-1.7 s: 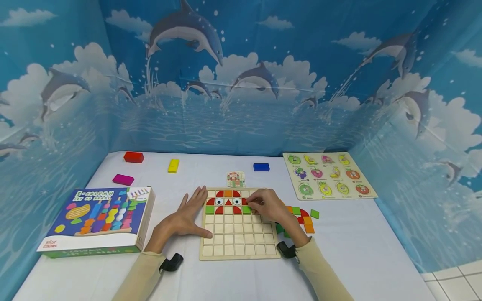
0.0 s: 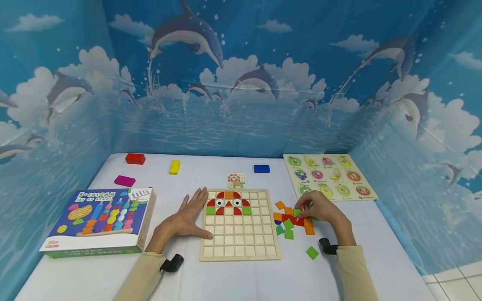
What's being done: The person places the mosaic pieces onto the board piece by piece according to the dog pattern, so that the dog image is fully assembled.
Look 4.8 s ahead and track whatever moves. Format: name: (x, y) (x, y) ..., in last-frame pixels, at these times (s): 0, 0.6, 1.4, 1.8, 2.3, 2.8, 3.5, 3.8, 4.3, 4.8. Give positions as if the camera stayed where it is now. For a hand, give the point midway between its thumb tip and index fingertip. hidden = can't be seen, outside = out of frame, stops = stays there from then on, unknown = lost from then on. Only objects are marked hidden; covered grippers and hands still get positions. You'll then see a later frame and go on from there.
red quarter-circle mosaic piece: (285, 217) (285, 217) (285, 215) (241, 220) (212, 220) stops
right hand: (302, 213) (295, 211) (289, 215) (245, 217) (218, 217) (220, 218) (225, 218) (249, 214) (297, 212) (308, 215)

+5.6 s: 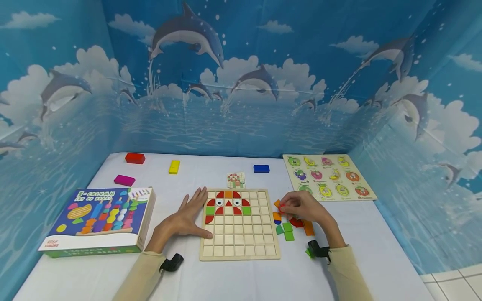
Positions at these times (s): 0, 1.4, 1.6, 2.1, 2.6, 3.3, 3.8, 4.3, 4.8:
red quarter-circle mosaic piece: (282, 209) (225, 220) (222, 220) (220, 219) (219, 219) (220, 219) (219, 219) (218, 218) (221, 216)
right hand: (288, 209) (234, 219) (231, 218) (229, 217) (227, 217) (230, 218) (229, 218) (228, 217) (232, 216)

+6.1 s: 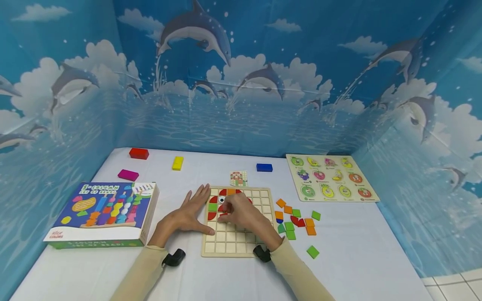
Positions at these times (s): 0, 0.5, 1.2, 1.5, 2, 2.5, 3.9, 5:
orange square mosaic piece: (288, 210) (288, 210) (288, 210) (288, 210) (288, 210) (288, 210) (288, 210) (275, 208)
right hand: (228, 217) (231, 218) (233, 215) (239, 215) (277, 209) (301, 214) (303, 214) (282, 207)

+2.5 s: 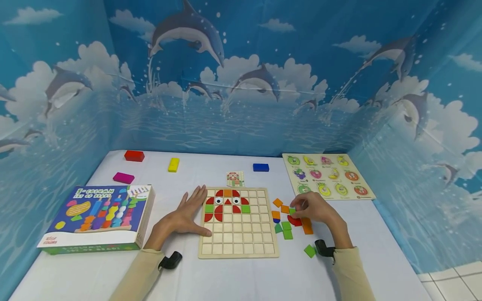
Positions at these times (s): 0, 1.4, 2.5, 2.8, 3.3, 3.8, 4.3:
orange square mosaic piece: (285, 209) (285, 209) (272, 208) (236, 217) (227, 218) stops
right hand: (298, 213) (300, 213) (278, 207) (244, 216) (234, 216) (250, 216) (297, 221)

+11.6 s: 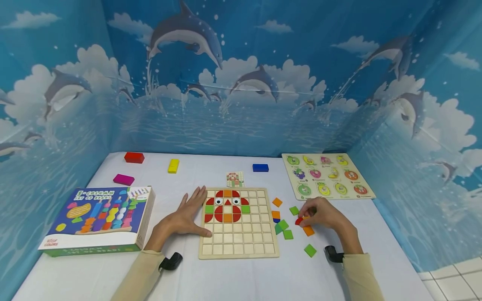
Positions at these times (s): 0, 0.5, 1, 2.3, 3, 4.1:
red quarter-circle mosaic piece: (299, 221) (296, 219) (258, 216) (247, 218) stops
right hand: (306, 221) (303, 219) (265, 218) (253, 221) (253, 218) (292, 210)

